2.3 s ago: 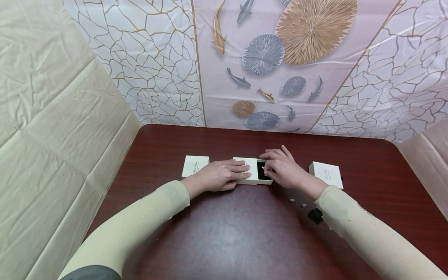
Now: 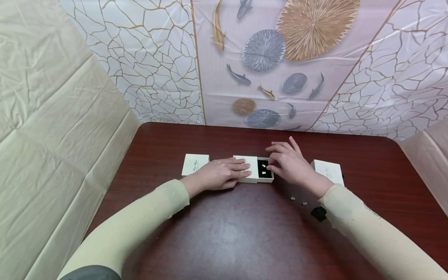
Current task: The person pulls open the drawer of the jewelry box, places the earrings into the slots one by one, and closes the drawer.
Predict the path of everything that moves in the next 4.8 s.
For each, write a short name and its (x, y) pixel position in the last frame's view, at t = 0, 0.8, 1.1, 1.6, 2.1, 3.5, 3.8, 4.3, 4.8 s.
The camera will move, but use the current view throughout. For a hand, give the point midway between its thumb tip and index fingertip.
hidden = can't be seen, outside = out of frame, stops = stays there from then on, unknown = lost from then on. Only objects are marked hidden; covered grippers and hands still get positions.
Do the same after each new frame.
right hand: (273, 167) (278, 170) (278, 171) (278, 171) (273, 171) (264, 170) (265, 170) (278, 171) (304, 167)

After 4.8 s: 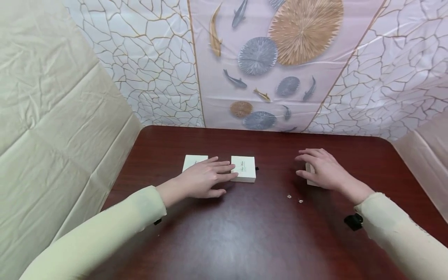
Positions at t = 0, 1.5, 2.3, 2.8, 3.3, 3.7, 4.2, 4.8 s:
white jewelry box with drawer: (314, 173) (313, 172) (298, 171) (290, 171) stops
right hand: (299, 165) (311, 173) (295, 171) (288, 171) (287, 171) (297, 169) (309, 172) (313, 173)

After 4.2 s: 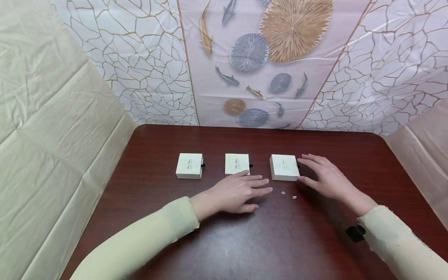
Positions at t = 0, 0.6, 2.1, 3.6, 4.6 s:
left hand: (268, 197) (285, 184) (293, 175) unknown

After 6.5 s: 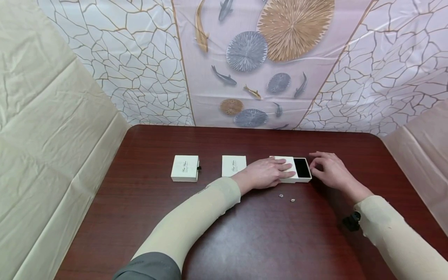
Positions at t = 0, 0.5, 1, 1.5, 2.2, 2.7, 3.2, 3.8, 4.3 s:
small stud earring: (281, 196) (281, 196) (281, 196) (281, 196) (281, 196) (281, 196) (280, 198) (287, 200) (295, 188)
right hand: (315, 170) (317, 173) (309, 183) (298, 195) (288, 198) (283, 198) (284, 200) (292, 202) (299, 188)

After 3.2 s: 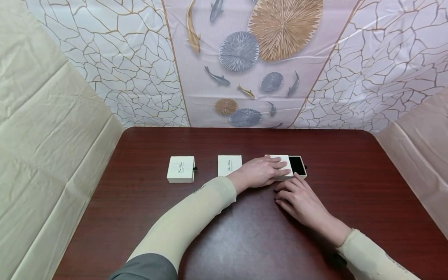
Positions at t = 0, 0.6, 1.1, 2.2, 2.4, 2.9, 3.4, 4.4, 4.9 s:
small stud earring: (276, 196) (282, 198) (290, 186) (300, 163) (299, 162) stops
right hand: (280, 198) (287, 200) (293, 185) (303, 162) (302, 161) stops

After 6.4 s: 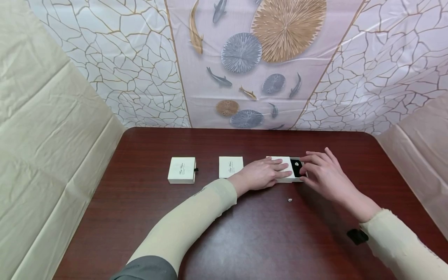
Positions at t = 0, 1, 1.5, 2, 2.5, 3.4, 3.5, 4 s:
small stud earring: (290, 200) (290, 200) (290, 200) (289, 201) (288, 200) (291, 198) (293, 196) (299, 183)
right hand: (305, 176) (300, 197) (296, 201) (293, 201) (292, 200) (295, 197) (296, 196) (303, 184)

